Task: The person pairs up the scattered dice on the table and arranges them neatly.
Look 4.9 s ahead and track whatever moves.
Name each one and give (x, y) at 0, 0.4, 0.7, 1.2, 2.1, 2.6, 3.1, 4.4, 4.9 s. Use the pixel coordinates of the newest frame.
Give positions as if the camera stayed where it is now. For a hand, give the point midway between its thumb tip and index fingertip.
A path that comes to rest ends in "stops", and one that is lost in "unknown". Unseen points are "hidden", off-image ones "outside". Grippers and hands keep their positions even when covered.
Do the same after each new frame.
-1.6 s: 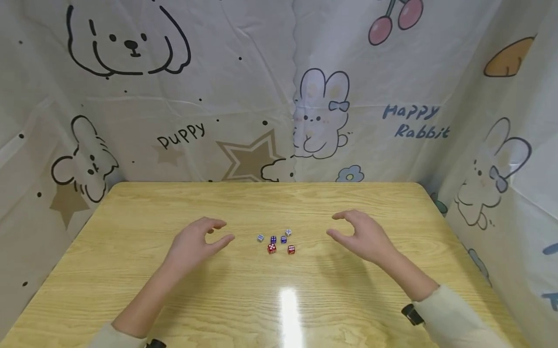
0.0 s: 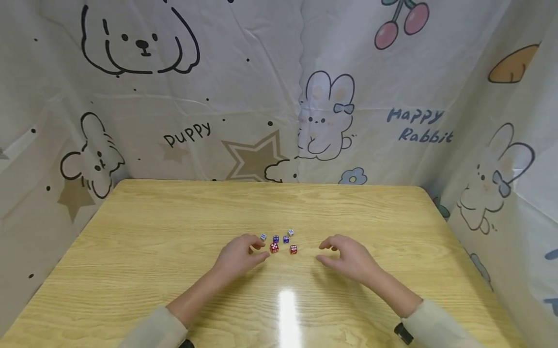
red die showing five: (274, 247) (274, 247) (274, 247) (274, 247) (274, 247) (274, 250) (274, 259) (283, 276) (285, 278)
left hand: (267, 249) (271, 247) (273, 246) (273, 246) (274, 247) (275, 250) (275, 258) (284, 275) (285, 275)
right hand: (317, 251) (314, 254) (312, 257) (309, 258) (303, 259) unknown

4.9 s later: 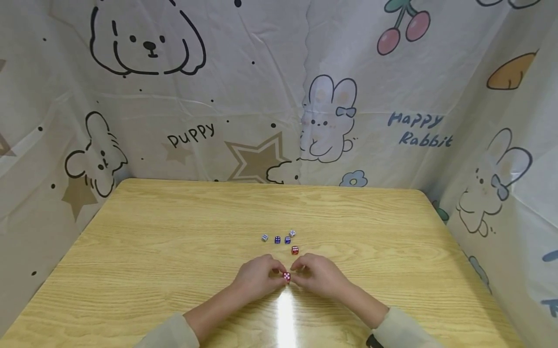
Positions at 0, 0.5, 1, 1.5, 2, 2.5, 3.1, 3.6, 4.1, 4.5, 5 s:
right hand: (291, 272) (289, 274) (288, 275) (288, 275) (291, 272) (297, 258) (299, 250) stops

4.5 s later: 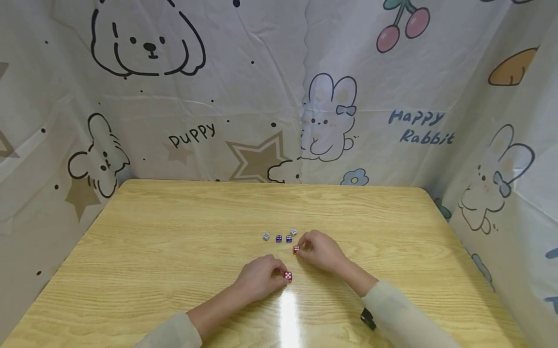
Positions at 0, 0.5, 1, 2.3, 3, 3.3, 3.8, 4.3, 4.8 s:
red die showing six: (296, 249) (299, 251) (301, 256) (299, 271) (297, 275) stops
right hand: (297, 248) (300, 250) (303, 256) (301, 270) (299, 274) stops

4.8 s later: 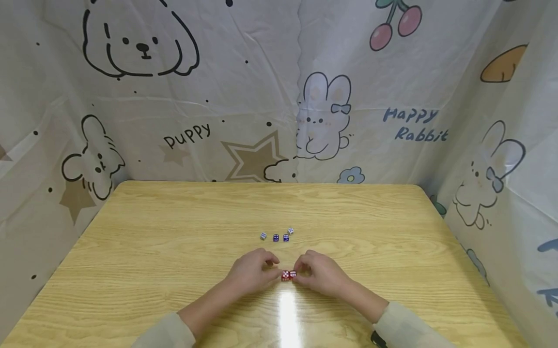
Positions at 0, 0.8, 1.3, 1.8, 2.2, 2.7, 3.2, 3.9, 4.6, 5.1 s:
white die with many blue pips: (263, 236) (263, 236) (263, 236) (263, 235) (263, 236) (263, 236) (261, 235) (259, 238) (260, 244) (262, 248)
left hand: (280, 265) (261, 236) (262, 235) (263, 235) (264, 235) (263, 235) (261, 236) (260, 239) (261, 244) (263, 248)

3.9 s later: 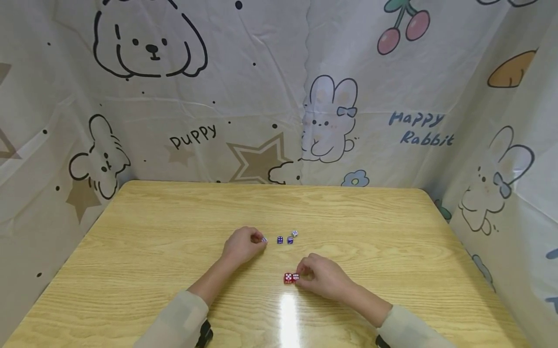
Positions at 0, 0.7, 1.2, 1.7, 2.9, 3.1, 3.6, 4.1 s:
white die with many blue pips: (263, 240) (265, 245) (266, 250) (267, 252) (274, 259) (274, 260) stops
left hand: (265, 240) (266, 246) (267, 249) (269, 252) (275, 259) stops

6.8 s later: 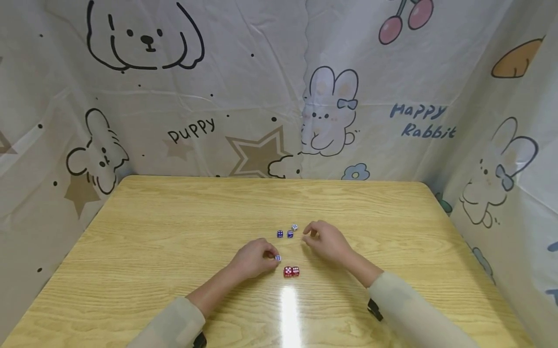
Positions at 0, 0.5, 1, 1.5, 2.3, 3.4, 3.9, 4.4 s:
small white die: (295, 227) (295, 227) (295, 227) (296, 227) (305, 230) (299, 244) (295, 248) (291, 251)
right hand: (303, 236) (300, 227) (297, 225) (294, 226) (303, 232) (298, 245) (294, 247) (291, 251)

